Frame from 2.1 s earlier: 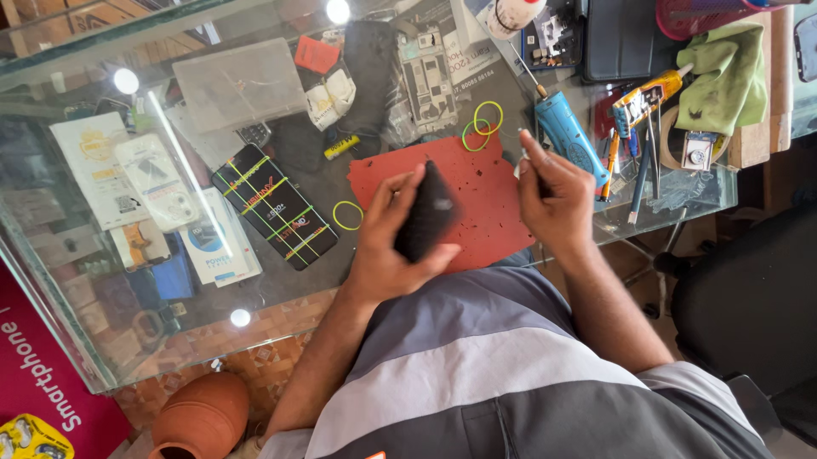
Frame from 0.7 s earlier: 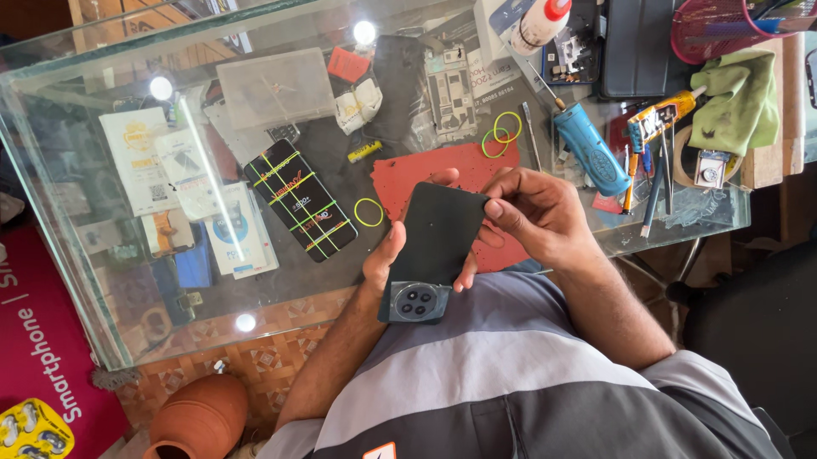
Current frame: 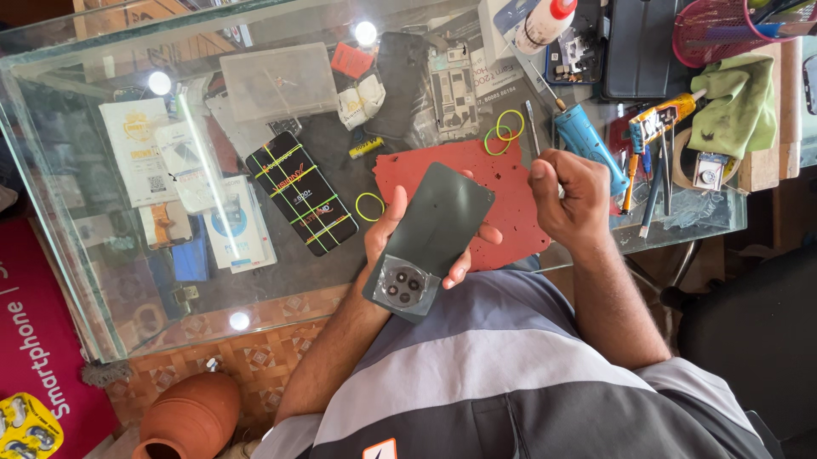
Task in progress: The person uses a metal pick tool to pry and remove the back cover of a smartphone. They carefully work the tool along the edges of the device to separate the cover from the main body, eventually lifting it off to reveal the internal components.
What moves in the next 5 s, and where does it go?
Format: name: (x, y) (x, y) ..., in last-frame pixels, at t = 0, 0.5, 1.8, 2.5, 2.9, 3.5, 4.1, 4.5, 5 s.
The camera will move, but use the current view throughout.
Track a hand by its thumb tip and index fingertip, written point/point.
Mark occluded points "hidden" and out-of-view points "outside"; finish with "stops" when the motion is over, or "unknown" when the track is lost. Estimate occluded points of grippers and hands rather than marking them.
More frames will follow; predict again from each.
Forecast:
dark phone back cover: (429, 242) (448, 245) (449, 140) (445, 141) (468, 121) (429, 144) (434, 144) (447, 133) (442, 140)
left hand: (391, 185)/(469, 173) (435, 213)/(463, 187) (434, 189)/(416, 163) (435, 188)/(408, 158) (404, 180)/(419, 163) (413, 188)/(390, 141) (412, 194)/(390, 147) (421, 194)/(429, 168) (419, 193)/(422, 197)
right hand: (536, 165)/(539, 180) (459, 239)/(470, 200) (490, 206)/(485, 207) (494, 204)/(479, 195) (492, 203)/(485, 185) (507, 213)/(508, 197) (512, 212)/(495, 205) (504, 204)/(498, 206) (493, 212)/(488, 217)

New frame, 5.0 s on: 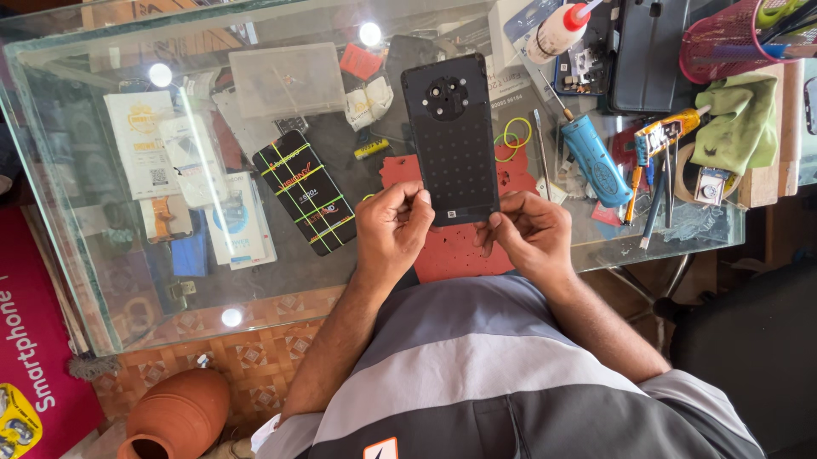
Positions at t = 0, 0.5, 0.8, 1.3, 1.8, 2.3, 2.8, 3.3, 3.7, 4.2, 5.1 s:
dark phone back cover: (451, 140) (455, 224) (440, 220) (470, 246) stops
left hand: (426, 192)/(429, 196) (418, 203)/(415, 202) (419, 198)/(415, 189) (470, 231)/(458, 226) (478, 243)/(467, 233) (477, 245)/(473, 230) (480, 238)/(471, 227) (480, 231)/(467, 230) (472, 227)/(455, 231) (484, 240)/(480, 226) (486, 246)/(477, 237)
right hand: (498, 214)/(493, 218) (493, 213)/(495, 173) (492, 219)/(491, 212) (489, 212)/(487, 206) (499, 214)/(494, 214) (497, 217)/(499, 211) (494, 214)/(507, 211) (497, 211)/(507, 209) (514, 210)/(514, 216) (497, 223)/(502, 213) (504, 225)/(508, 218)

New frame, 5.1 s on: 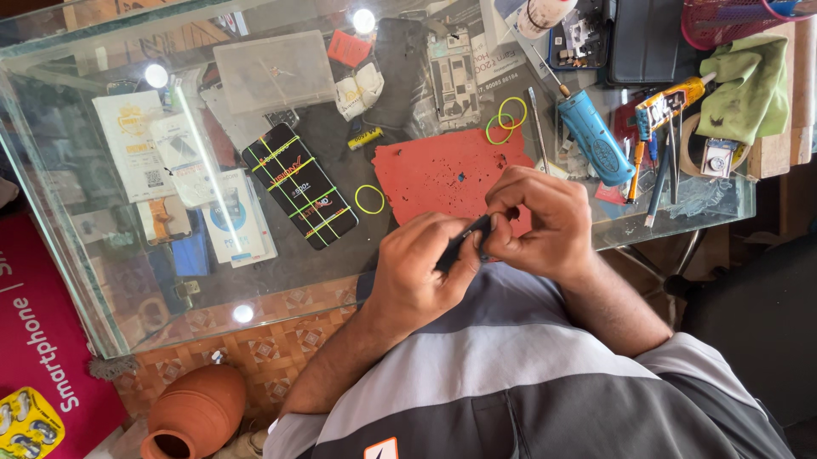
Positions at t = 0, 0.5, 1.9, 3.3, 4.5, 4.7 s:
dark phone back cover: (465, 240) (467, 236) (467, 160) (454, 170) (425, 158) (435, 154)
blue-handled tool with metal tip: (594, 136) (594, 136) (473, 239) (474, 226) (600, 129) (600, 129)
left hand: (477, 238)/(466, 230) (452, 214)/(445, 201) (413, 184)/(425, 159) (407, 180)/(410, 175) (405, 227)/(387, 191) (413, 223)/(395, 188)
right hand: (495, 215)/(499, 208) (523, 180)/(520, 201) (467, 254)/(470, 203) (469, 240)/(481, 198) (457, 244)/(469, 234) (452, 236)/(465, 247)

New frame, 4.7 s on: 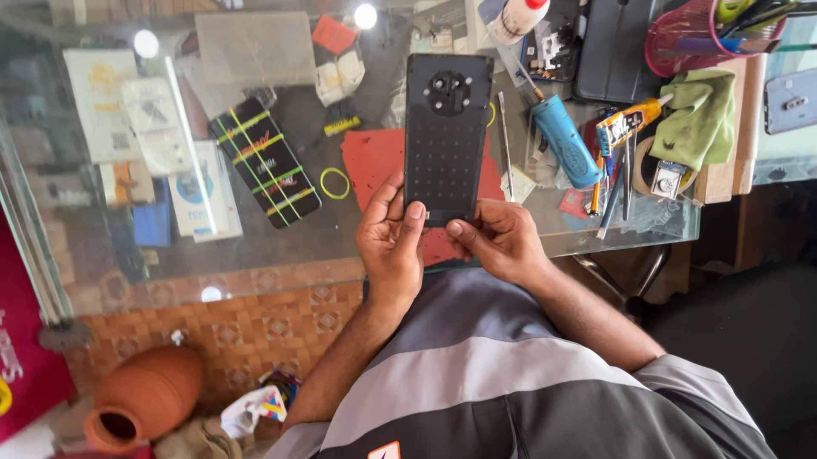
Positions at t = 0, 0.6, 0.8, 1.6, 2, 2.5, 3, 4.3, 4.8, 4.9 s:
dark phone back cover: (447, 140) (452, 131) (436, 249) (479, 142) (470, 141) (431, 196) (450, 217) (458, 236) (461, 223) (462, 222)
left hand: (418, 207)/(402, 169) (432, 178)/(432, 157) (452, 217)/(427, 212) (431, 181)/(431, 171) (426, 187)/(420, 160) (442, 209)/(437, 193) (461, 208)/(466, 179) (461, 226)/(473, 203) (454, 220)/(465, 192) (452, 218)/(465, 189)
right hand: (453, 226)/(464, 239) (492, 204)/(489, 199) (497, 193)/(505, 184) (487, 199)/(493, 197) (480, 211)/(480, 211) (512, 194)/(498, 186) (484, 195)/(488, 188) (489, 206)/(493, 204) stops

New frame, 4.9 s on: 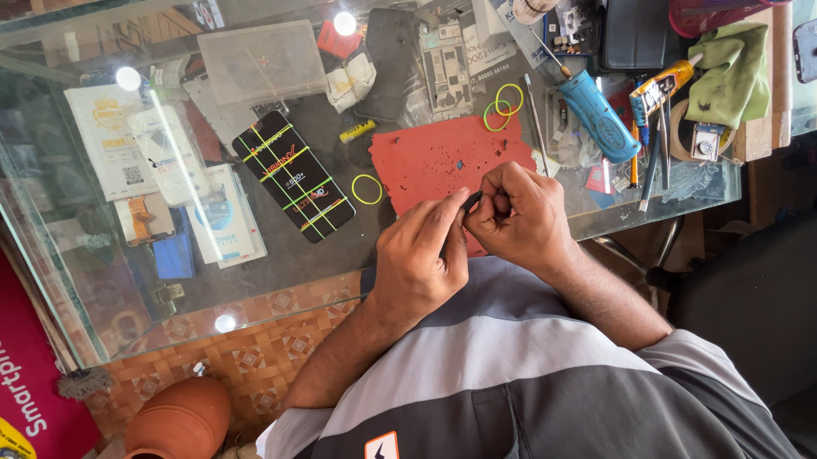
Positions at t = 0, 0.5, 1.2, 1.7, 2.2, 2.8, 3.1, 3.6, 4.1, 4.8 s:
dark phone back cover: (465, 218) (456, 223) (446, 228) (457, 229) (443, 232) (460, 221) (447, 167) (445, 230) (458, 233) (466, 238)
left hand: (454, 216)/(462, 186) (458, 212)/(460, 188) (458, 214)/(456, 195) (466, 217)/(471, 198) (452, 205)/(455, 192) (452, 192)/(442, 151) (413, 185)/(396, 154) (445, 215)/(436, 212) (463, 234)/(459, 226) (471, 234)/(467, 223)
right hand: (485, 196)/(496, 197) (486, 196)/(494, 196) (479, 204)/(485, 199) (489, 204)/(490, 200) (495, 201)/(494, 208) (504, 173)/(504, 144) (529, 156)/(525, 156) (464, 199)/(462, 186) (481, 205)/(478, 202) (480, 208)/(480, 214)

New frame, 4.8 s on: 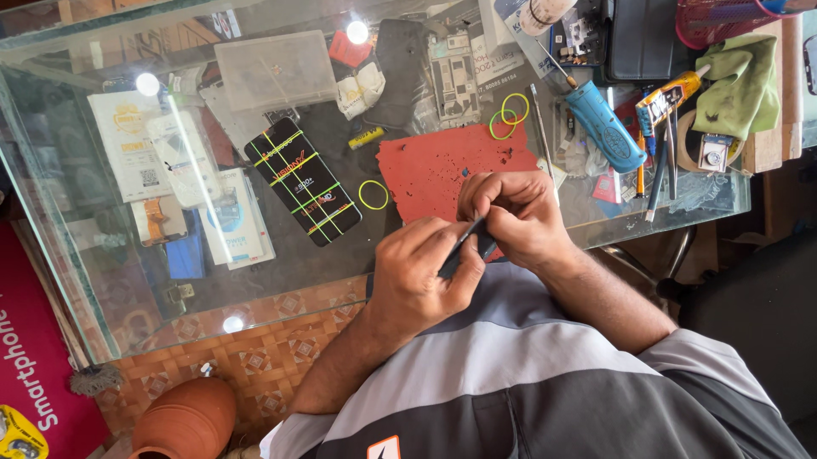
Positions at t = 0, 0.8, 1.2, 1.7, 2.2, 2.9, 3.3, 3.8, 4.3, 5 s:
left hand: (472, 239)/(469, 229) (470, 234)/(465, 229) (471, 225)/(464, 223) (466, 218)/(457, 218) (467, 225)/(458, 225) (468, 224)/(462, 221) (466, 226)/(460, 222) (463, 223)/(454, 226) (473, 228)/(471, 216) (466, 224)/(461, 219)
right hand: (482, 215)/(482, 221) (489, 220)/(484, 220) (481, 212)/(475, 210) (473, 213)/(465, 209) (478, 214)/(471, 213) (481, 212)/(487, 204) (478, 210)/(480, 205) (486, 204)/(479, 205) (487, 218)/(490, 209) (497, 213)/(488, 210)

